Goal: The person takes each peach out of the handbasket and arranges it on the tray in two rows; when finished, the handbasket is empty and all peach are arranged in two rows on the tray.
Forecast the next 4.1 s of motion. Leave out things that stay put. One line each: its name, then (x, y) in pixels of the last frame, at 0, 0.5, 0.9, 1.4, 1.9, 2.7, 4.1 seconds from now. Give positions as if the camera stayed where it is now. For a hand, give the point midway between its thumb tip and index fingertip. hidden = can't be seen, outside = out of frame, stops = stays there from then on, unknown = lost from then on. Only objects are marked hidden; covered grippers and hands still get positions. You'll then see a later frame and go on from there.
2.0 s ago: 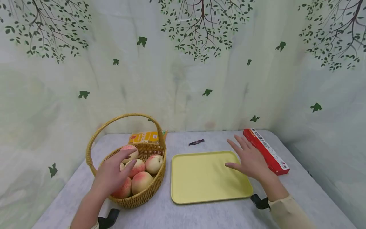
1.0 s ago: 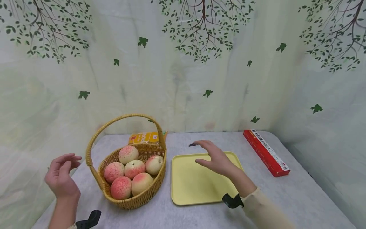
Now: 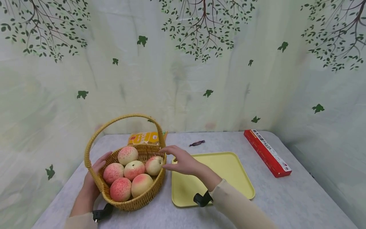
pink and cream peach: (154, 165) (154, 165) (154, 166) (153, 167) (153, 167) (150, 163) (180, 152)
right hand: (156, 159) (146, 159) (147, 160) (144, 166) (144, 167) (144, 161) (174, 149)

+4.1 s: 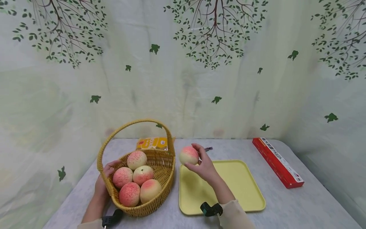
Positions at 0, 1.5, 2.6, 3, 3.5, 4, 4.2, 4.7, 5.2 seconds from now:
pink and cream peach: (189, 156) (192, 168) stops
right hand: (183, 154) (185, 166) (184, 165) (185, 160) (178, 155) (161, 166) (154, 172) (145, 182) (141, 186)

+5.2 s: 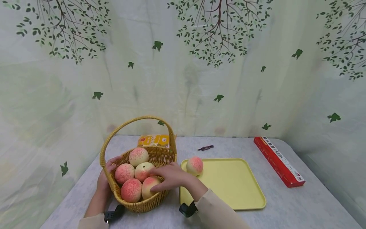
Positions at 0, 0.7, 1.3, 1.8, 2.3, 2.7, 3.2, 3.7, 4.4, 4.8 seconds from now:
yellowish peach with pink blush: (152, 188) (151, 188) (151, 188) (150, 187) (150, 185) (155, 177) (172, 169) (193, 160) (207, 154) (212, 157)
right hand: (143, 183) (143, 185) (144, 185) (144, 183) (145, 179) (152, 169) (170, 163) (188, 152) (202, 148) (206, 150)

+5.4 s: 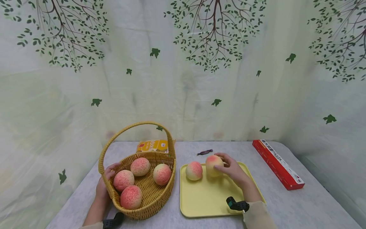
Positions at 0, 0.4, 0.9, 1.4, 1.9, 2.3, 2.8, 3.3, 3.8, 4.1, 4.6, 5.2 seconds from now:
right hand: (209, 161) (209, 164) (210, 164) (211, 164) (213, 160) (212, 154) (204, 150) (185, 154) (169, 158) (162, 161) (157, 163) (153, 170)

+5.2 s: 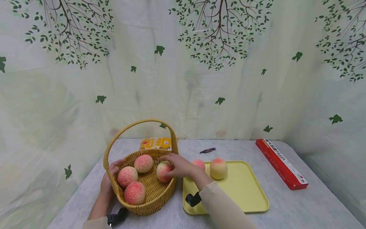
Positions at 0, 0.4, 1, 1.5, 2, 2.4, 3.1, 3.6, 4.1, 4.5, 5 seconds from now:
pink and cream peach: (165, 172) (165, 172) (166, 172) (164, 171) (162, 167) (168, 163) (187, 159) (200, 160) (214, 156) (225, 153) (234, 155)
right hand: (156, 167) (154, 170) (155, 170) (154, 169) (155, 164) (163, 158) (181, 155) (194, 157) (210, 153) (220, 150) (228, 151)

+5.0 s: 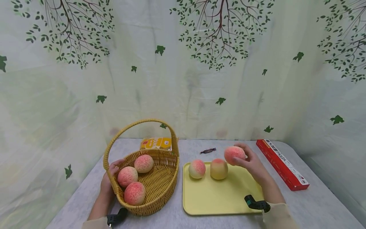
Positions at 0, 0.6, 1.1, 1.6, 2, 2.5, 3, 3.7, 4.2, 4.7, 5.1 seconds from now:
pink and cream peach: (234, 156) (239, 162) (240, 165) (239, 169) (241, 169) stops
right hand: (228, 152) (232, 157) (233, 161) (232, 164) (232, 164) (235, 163) (236, 161) (231, 154) (221, 153) (212, 155) (205, 158)

